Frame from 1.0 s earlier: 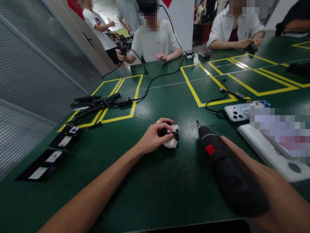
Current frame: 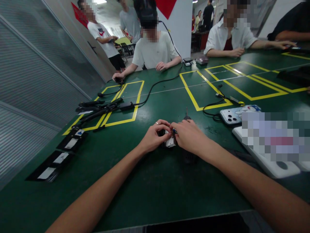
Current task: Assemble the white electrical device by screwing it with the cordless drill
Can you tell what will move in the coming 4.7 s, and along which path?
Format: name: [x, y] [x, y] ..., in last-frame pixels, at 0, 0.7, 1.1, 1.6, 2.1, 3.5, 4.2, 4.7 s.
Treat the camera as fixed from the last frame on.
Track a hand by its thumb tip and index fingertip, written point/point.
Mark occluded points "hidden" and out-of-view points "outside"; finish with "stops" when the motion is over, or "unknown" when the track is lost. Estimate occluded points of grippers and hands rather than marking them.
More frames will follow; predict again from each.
white electrical device: [170, 138] [170, 138] [170, 138] [170, 138] [170, 138] [168, 139] [165, 131] [170, 133]
black mounting bracket: [162, 135] [162, 135] [162, 135] [162, 135] [162, 135] [161, 140] [152, 138] [109, 153]
small black clip: [173, 132] [177, 129] [176, 130] [137, 116] [130, 124] stops
left hand: [172, 134]/[173, 134] [168, 127]/[172, 125] [167, 131]/[171, 126] [138, 119]/[138, 115] [132, 125]/[132, 125] [165, 129]/[164, 123] [154, 128]/[157, 126] [120, 141]/[122, 142]
right hand: [175, 134]/[172, 131] [175, 128]/[169, 125] [172, 130]/[168, 129] [179, 131]/[171, 126] [187, 132]/[179, 130] [170, 128]/[166, 121] [164, 140]/[170, 117] [166, 138]/[174, 120]

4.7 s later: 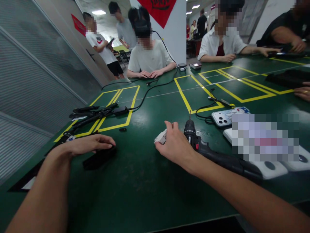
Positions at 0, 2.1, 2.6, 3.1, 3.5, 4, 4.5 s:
white electrical device: [162, 137] [90, 160] [93, 164] [102, 155] [103, 161] [103, 147] [120, 137]
black mounting bracket: [99, 159] hidden hidden hidden [96, 163] [109, 150] [123, 141]
small black clip: [123, 129] [123, 129] [123, 129] [123, 129] [123, 129] [121, 130] [129, 126]
right hand: [158, 141]/[166, 123] [80, 170]/[94, 146] [84, 175]/[98, 153] [94, 167]/[103, 140] [92, 169]/[107, 135] [123, 131]/[125, 129] [128, 128]/[128, 125]

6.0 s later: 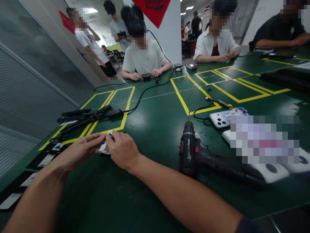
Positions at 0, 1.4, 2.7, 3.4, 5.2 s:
white electrical device: [106, 144] [108, 143] [109, 144] [116, 138] [111, 140]
black mounting bracket: [105, 152] [105, 152] [103, 151] [111, 143] [118, 142]
left hand: [106, 139]/[110, 134] [107, 139]/[108, 137] [108, 141]/[113, 134] [118, 136]/[120, 130] [114, 134]/[121, 131]
right hand: [110, 142]/[109, 137] [112, 142]/[110, 138] [113, 137]/[117, 133] [121, 134]/[120, 128] [204, 190]/[192, 165]

